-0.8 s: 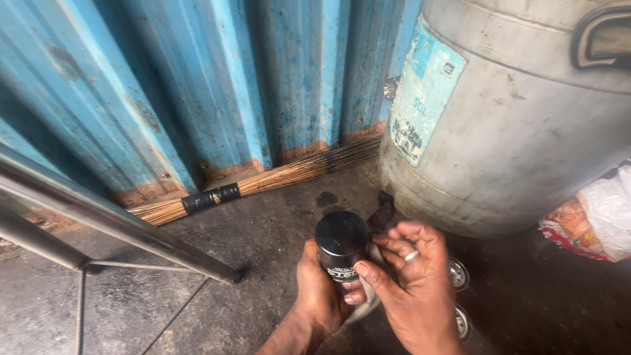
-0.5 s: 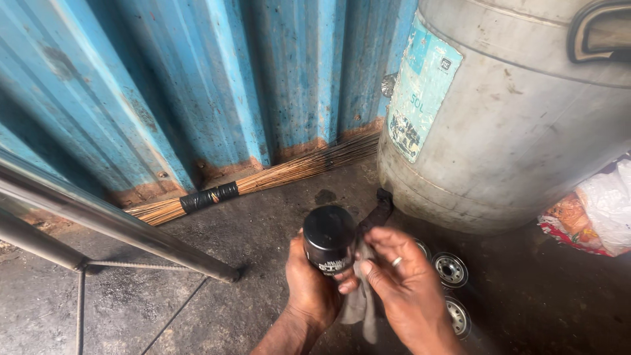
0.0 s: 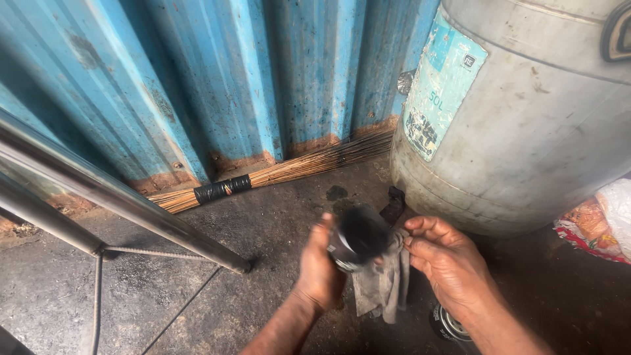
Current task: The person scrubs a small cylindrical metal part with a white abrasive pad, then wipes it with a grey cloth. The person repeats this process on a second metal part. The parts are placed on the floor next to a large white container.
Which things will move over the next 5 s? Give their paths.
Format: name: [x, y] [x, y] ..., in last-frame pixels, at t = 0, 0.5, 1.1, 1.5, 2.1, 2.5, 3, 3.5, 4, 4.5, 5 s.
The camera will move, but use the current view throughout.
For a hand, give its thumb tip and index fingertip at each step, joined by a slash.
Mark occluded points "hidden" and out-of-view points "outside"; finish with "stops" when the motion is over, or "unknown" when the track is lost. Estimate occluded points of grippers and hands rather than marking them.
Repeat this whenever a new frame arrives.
black cylindrical oil filter: [357, 239] [344, 229] [356, 254] [359, 259] [361, 248] [413, 222] [414, 218] [411, 224] [403, 230] [433, 226] [435, 212]
grey cloth: [383, 281] [368, 301] [373, 284] [386, 267] [380, 244] [398, 256] [390, 240] [384, 241] [383, 263] [423, 291] [448, 230]
left hand: [317, 216]/[354, 221] [306, 205]/[346, 204] [332, 218]/[362, 231] [338, 219]/[368, 234] [339, 214]/[367, 234] [366, 228]/[356, 221] [355, 230]/[352, 231] [347, 231]/[347, 202] [345, 219]/[346, 217] [287, 191]/[333, 193] [385, 255]/[441, 261]
right hand: [409, 245]/[406, 229] [393, 310]/[382, 301] [392, 257]/[379, 230] [398, 257]/[388, 239] [397, 258]/[387, 229] [452, 212]/[410, 208] [455, 208]/[424, 202] [446, 216]/[413, 212] [445, 215]/[406, 211] [471, 212]/[428, 214] [421, 214]/[455, 200]

